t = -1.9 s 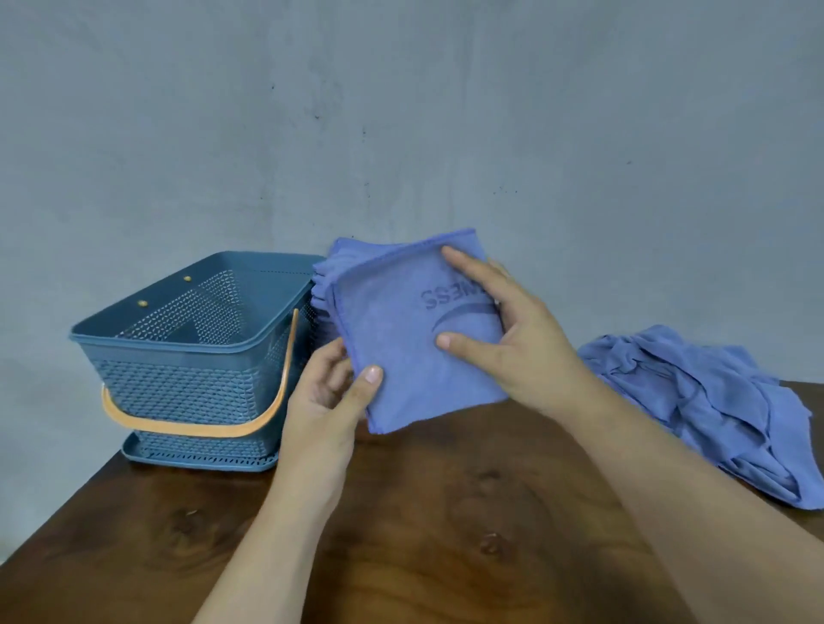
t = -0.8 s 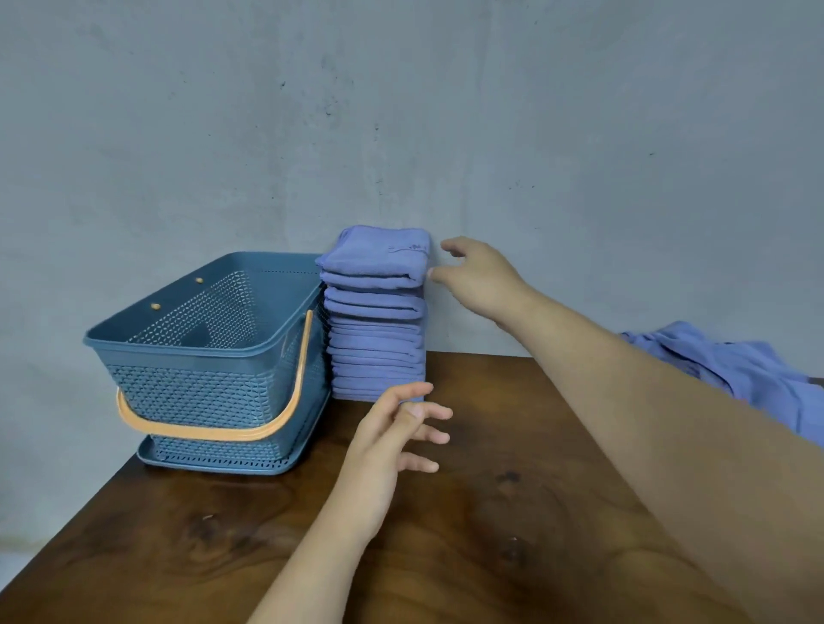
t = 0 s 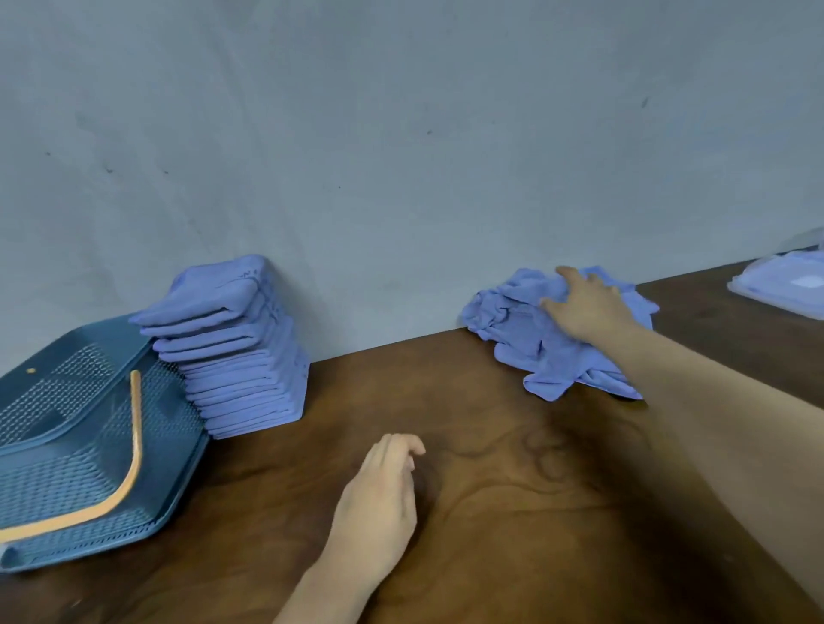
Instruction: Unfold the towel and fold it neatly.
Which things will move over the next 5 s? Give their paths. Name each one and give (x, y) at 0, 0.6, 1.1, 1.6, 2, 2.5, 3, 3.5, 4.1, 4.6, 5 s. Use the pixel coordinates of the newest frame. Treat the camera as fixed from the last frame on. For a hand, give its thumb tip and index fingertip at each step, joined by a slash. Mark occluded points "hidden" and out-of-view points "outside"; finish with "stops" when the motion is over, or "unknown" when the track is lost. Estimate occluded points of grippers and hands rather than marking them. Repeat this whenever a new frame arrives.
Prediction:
blue Yoga Fitness towel: (563, 338) (478, 351) (413, 470) (418, 488) (423, 496) (396, 504) (413, 525) (478, 578) (459, 599) (459, 609) (447, 601)
left hand: (401, 470)/(424, 458) (348, 439)/(349, 422) (351, 438)/(352, 425) (367, 447)/(365, 465) (388, 458)/(395, 463) (273, 438)/(283, 439) (324, 451)/(305, 434) (367, 474)/(378, 456) (367, 460)/(357, 460) (384, 536)/(405, 539) (421, 512)/(413, 472)
right hand: (546, 299)/(562, 272) (413, 297)/(399, 292) (440, 400)/(422, 387) (467, 420)/(483, 401) (467, 413)/(452, 407) (455, 472)/(442, 446) (446, 491)/(433, 482) (447, 483)/(435, 473) (427, 466)/(418, 440) (480, 451)/(448, 414) (464, 422)/(442, 413)

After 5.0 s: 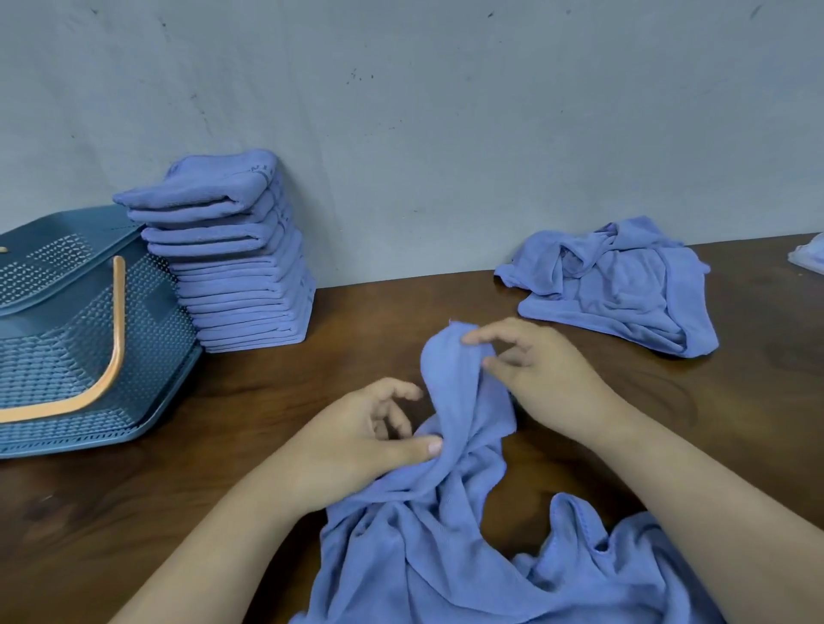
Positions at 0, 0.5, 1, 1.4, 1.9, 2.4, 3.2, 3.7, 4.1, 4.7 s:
blue Yoga Fitness towel: (457, 540) (443, 525) (452, 516) (451, 516) (446, 502) (463, 455) (464, 444) (476, 458) (509, 510) (474, 548)
left hand: (439, 444)/(430, 403) (341, 354)/(341, 353) (379, 390)/(374, 399) (377, 387)/(363, 396) (337, 387)/(334, 364) (346, 379)/(350, 368) (345, 388)/(338, 371) (508, 588)/(429, 583) (346, 604)/(328, 616) outside
right hand: (491, 359)/(469, 345) (529, 355)/(501, 309) (554, 360)/(521, 325) (479, 383)/(484, 345) (458, 395)/(465, 345) (456, 325)/(467, 296) (538, 466)/(542, 462) (570, 456)/(599, 485) (635, 469)/(647, 461) outside

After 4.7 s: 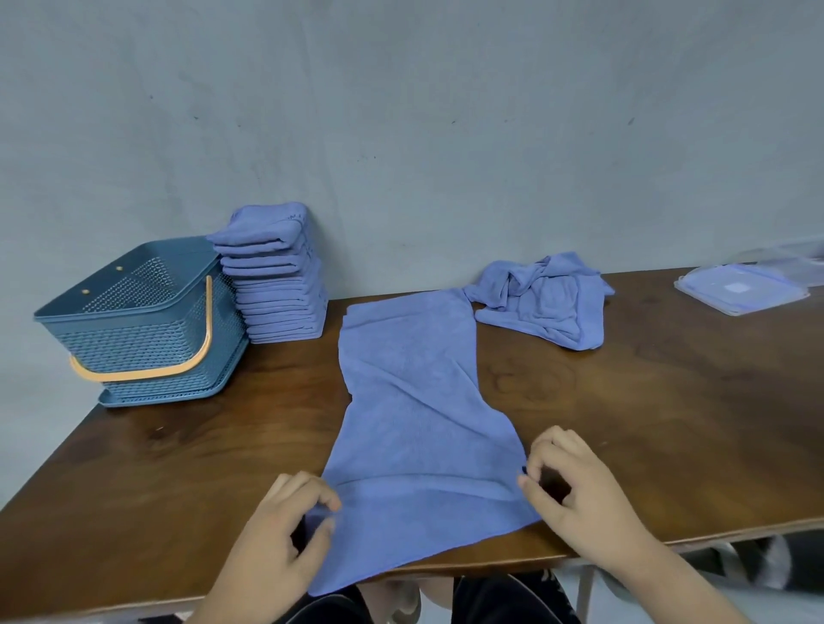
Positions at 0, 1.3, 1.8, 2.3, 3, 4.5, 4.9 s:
blue Yoga Fitness towel: (418, 431) (416, 395) (412, 386) (405, 377) (412, 431) stops
left hand: (327, 524)/(338, 518) (285, 508)/(316, 442) (320, 362)/(335, 376) (367, 330)/(361, 318) (388, 419)/(385, 386) (337, 350)/(342, 351) (332, 397)/(331, 392)
right hand: (523, 481)/(537, 488) (535, 408)/(530, 400) (501, 341)/(502, 365) (436, 339)/(438, 315) (436, 425)/(429, 389) (470, 355)/(459, 347) (475, 380)/(475, 372)

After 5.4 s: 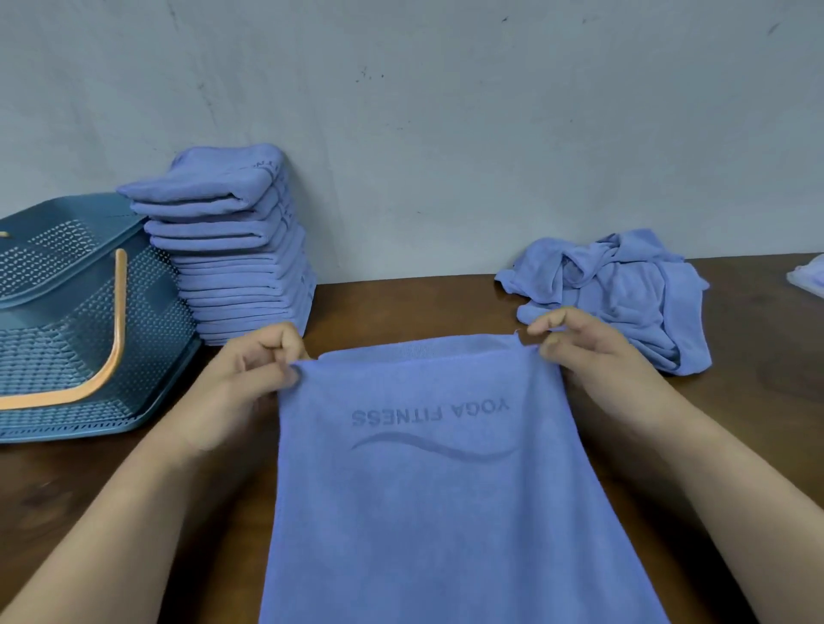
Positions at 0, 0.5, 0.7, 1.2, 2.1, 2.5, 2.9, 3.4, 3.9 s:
blue Yoga Fitness towel: (438, 489) (444, 482) (442, 481) (440, 467) (445, 479) (444, 484) (448, 486) (450, 502) (460, 512)
left hand: (300, 370)/(280, 370) (339, 383)/(342, 367) (345, 396)/(351, 381) (321, 345)/(332, 337) (334, 379)/(326, 346) (324, 371)/(302, 345) (335, 398)/(311, 365) (303, 548)/(275, 480) (297, 619)/(277, 537)
right hand: (545, 347)/(533, 337) (522, 376)/(512, 366) (529, 383)/(509, 377) (531, 332)/(509, 322) (525, 364)/(510, 347) (525, 361)/(511, 346) (539, 367)/(521, 348) (587, 508)/(613, 522) (641, 529)/(651, 541)

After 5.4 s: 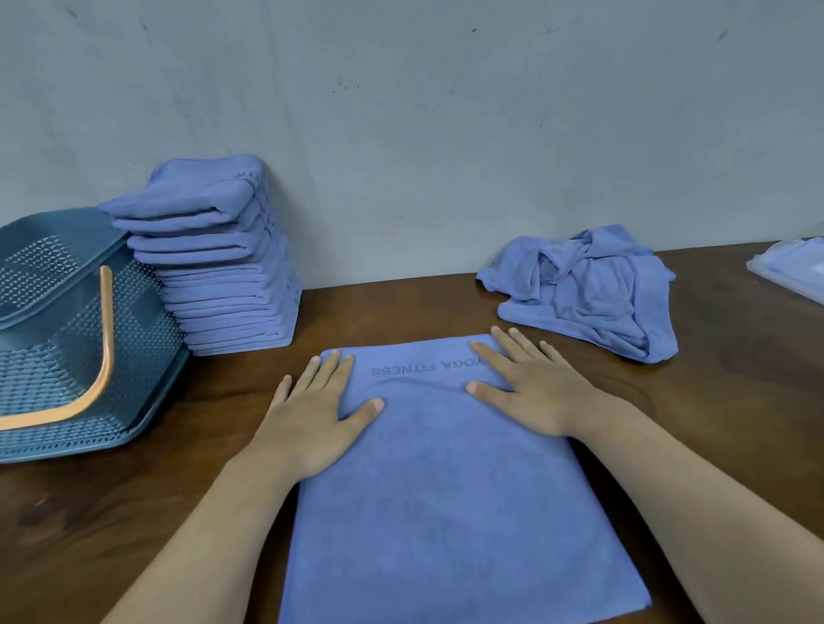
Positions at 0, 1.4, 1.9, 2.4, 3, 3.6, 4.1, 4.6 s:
blue Yoga Fitness towel: (444, 482) (454, 500) (456, 503) (452, 500) (460, 493) (450, 423) (438, 406) (437, 402)
left hand: (378, 396)/(348, 348) outside outside outside/(539, 590) outside/(332, 617) (319, 383)/(328, 379) (343, 376)/(347, 358) (331, 375)/(343, 369)
right hand: (472, 383)/(473, 337) outside outside (554, 619)/(529, 601) (627, 583)/(596, 557) (564, 360)/(547, 362) (525, 354)/(514, 349) (517, 341)/(503, 325)

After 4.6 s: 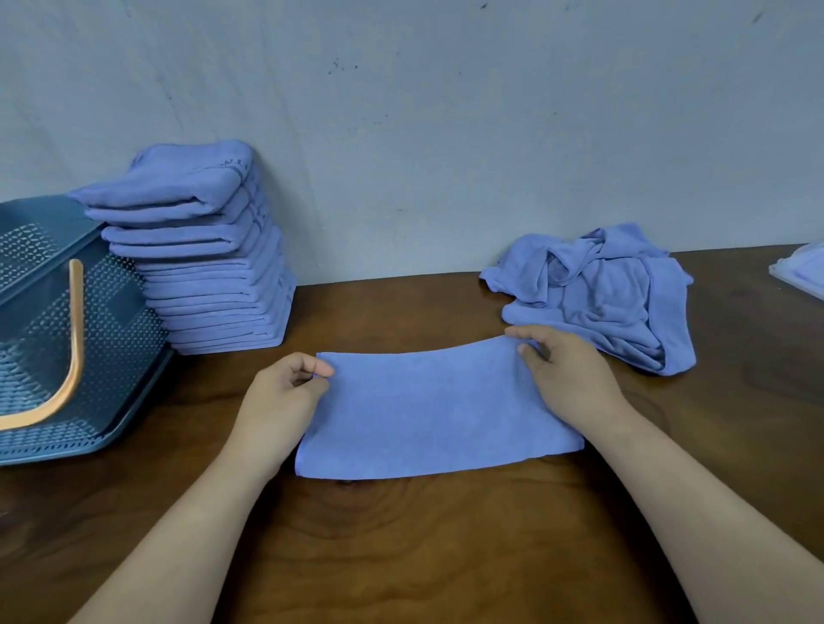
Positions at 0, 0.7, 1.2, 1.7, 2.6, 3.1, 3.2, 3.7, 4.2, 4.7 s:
blue Yoga Fitness towel: (434, 412) (431, 411) (431, 412) (430, 412) (437, 412) (439, 411) (440, 409) (441, 406) (395, 406) (371, 419)
left hand: (321, 379)/(334, 374) (312, 377)/(322, 361) (437, 408)/(431, 365) (420, 391)/(411, 349) (466, 427)/(447, 368) (475, 437)/(448, 367) (474, 438)/(448, 368) (408, 421)/(385, 361) (305, 401)/(305, 368) (312, 405)/(307, 369)
right hand: (522, 347)/(507, 329) (454, 417)/(454, 354) (452, 417)/(452, 354) (445, 431)/(450, 354) (494, 367)/(494, 351) (514, 343)/(507, 312) (520, 374)/(510, 344) (521, 392)/(516, 338) (423, 344)/(411, 281) (350, 407)/(342, 341)

